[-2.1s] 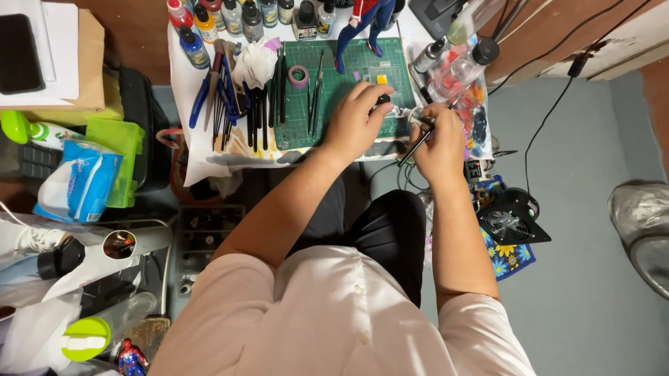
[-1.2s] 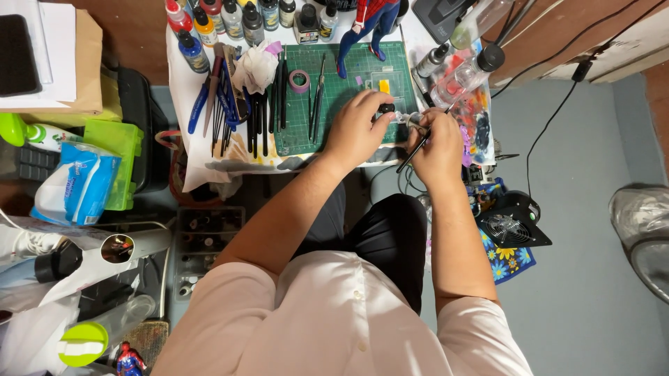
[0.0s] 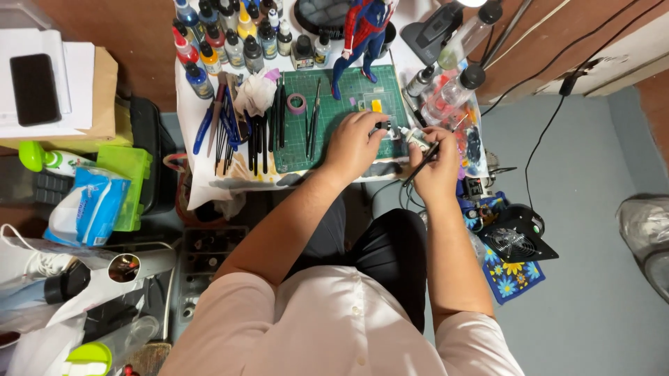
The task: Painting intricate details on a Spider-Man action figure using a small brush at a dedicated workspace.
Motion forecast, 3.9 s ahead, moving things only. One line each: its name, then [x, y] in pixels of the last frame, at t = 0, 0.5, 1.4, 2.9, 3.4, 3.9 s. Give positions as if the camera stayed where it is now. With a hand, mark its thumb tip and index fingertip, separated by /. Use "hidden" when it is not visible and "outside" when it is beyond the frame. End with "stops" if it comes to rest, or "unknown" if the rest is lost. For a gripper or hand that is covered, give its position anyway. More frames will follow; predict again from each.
large Spider-Man action figure: [366, 27] [366, 27] [366, 27] [366, 27] [373, 13] [368, 23]
long black paintbrush: [422, 163] [436, 188] [460, 234] [475, 132] [496, 161] [439, 148]
small white paint bottle: [417, 139] [425, 161] [470, 209] [470, 121] [466, 126] [466, 126]
small black bottle cap: [384, 125] [405, 155] [461, 196] [481, 110] [477, 116] [477, 116]
left hand: [382, 131]/[386, 117] [411, 150]/[413, 146] [460, 200]/[457, 189] [334, 77]/[324, 59] [359, 66]/[344, 42] [352, 62]/[346, 50]
right hand: [414, 144]/[430, 139] [420, 172]/[436, 168] [450, 207]/[470, 214] [459, 124]/[485, 120] [507, 133]/[505, 133] [415, 139]/[417, 133]

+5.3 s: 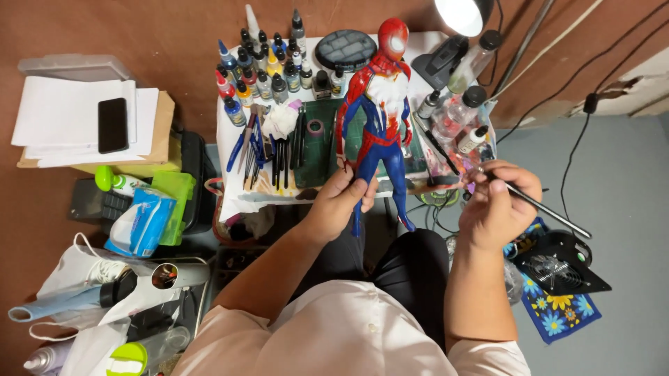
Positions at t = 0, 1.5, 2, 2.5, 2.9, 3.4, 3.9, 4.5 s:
large Spider-Man action figure: [380, 131] [424, 174] [421, 175] [419, 175] [419, 176] [423, 176] [419, 170] [397, 162]
long black paintbrush: [533, 203] [505, 245] [505, 240] [504, 240] [502, 241] [490, 243] [488, 247] [464, 263]
left hand: [364, 178]/[378, 175] [399, 222]/[403, 224] [400, 225]/[410, 219] [398, 224]/[403, 224] [397, 224]/[401, 226] [401, 225]/[407, 224] [405, 224]/[409, 219] [409, 220]/[412, 215]
right hand: [497, 178]/[501, 177] [470, 225]/[475, 220] [474, 224]/[477, 218] [472, 222]/[475, 217] [470, 222]/[472, 217] [455, 226]/[459, 221] [451, 232]/[455, 227] [438, 241]/[442, 238]

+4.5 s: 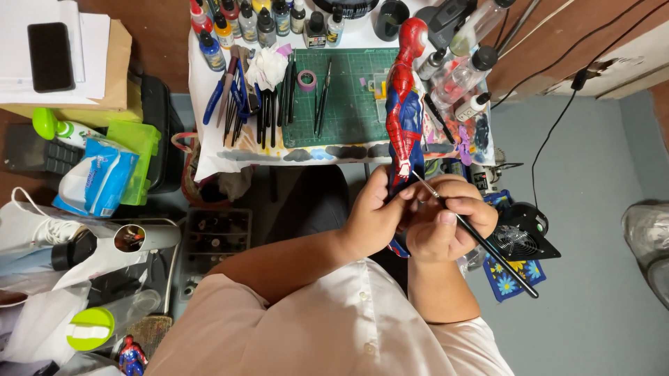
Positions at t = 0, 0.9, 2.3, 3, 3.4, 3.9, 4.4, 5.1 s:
right hand: [450, 211]/[451, 207] [435, 206]/[437, 203] stops

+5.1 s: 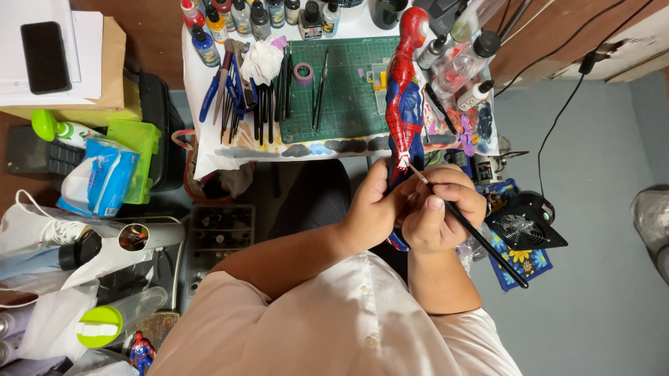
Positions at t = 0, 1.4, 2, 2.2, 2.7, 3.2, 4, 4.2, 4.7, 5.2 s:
large Spider-Man action figure: [405, 113] [406, 114] [406, 115] [406, 115] [405, 115] [405, 115] [396, 110] [358, 93] [340, 88] [345, 86]
long black paintbrush: [467, 225] [469, 226] [472, 227] [472, 226] [471, 225] [469, 224] [494, 226] [516, 170] [451, 111] [447, 113]
left hand: [406, 180]/[410, 175] [407, 181]/[410, 177] [405, 181]/[410, 176] [405, 181]/[410, 176] [404, 183]/[410, 176] [404, 183]/[410, 179] [402, 180]/[403, 170] [366, 158]/[366, 145] [344, 152]/[348, 141] [344, 152]/[352, 148]
right hand: [434, 198]/[437, 195] [433, 199]/[435, 195] [437, 200]/[437, 198] [437, 198]/[437, 195] [441, 198]/[441, 196] [440, 199]/[440, 194] [463, 202]/[464, 196] [495, 146]/[489, 143] [429, 108]/[427, 104] [425, 111]/[423, 106]

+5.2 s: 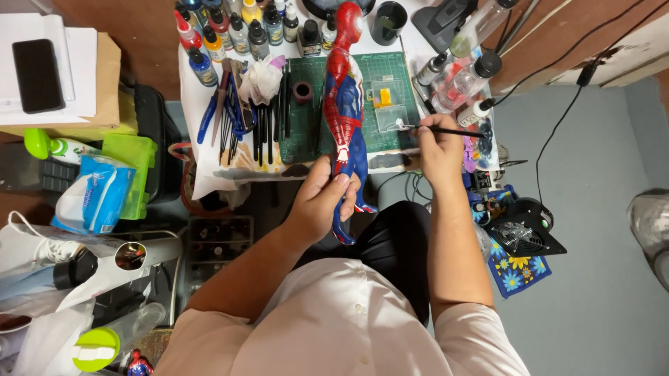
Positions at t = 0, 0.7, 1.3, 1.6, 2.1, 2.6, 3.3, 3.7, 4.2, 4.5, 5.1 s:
large Spider-Man action figure: [345, 111] [413, 142] stops
long black paintbrush: [446, 131] [493, 258] [476, 274] [476, 273] [477, 274] [477, 272] [481, 274] stops
left hand: [344, 176]/[353, 172] [394, 210]/[403, 194] [397, 212]/[410, 202] stops
right hand: [424, 128]/[422, 123] [472, 247]/[460, 228] [454, 255]/[449, 238] [454, 251]/[447, 236] [451, 250]/[445, 238] [454, 248]/[446, 235] stops

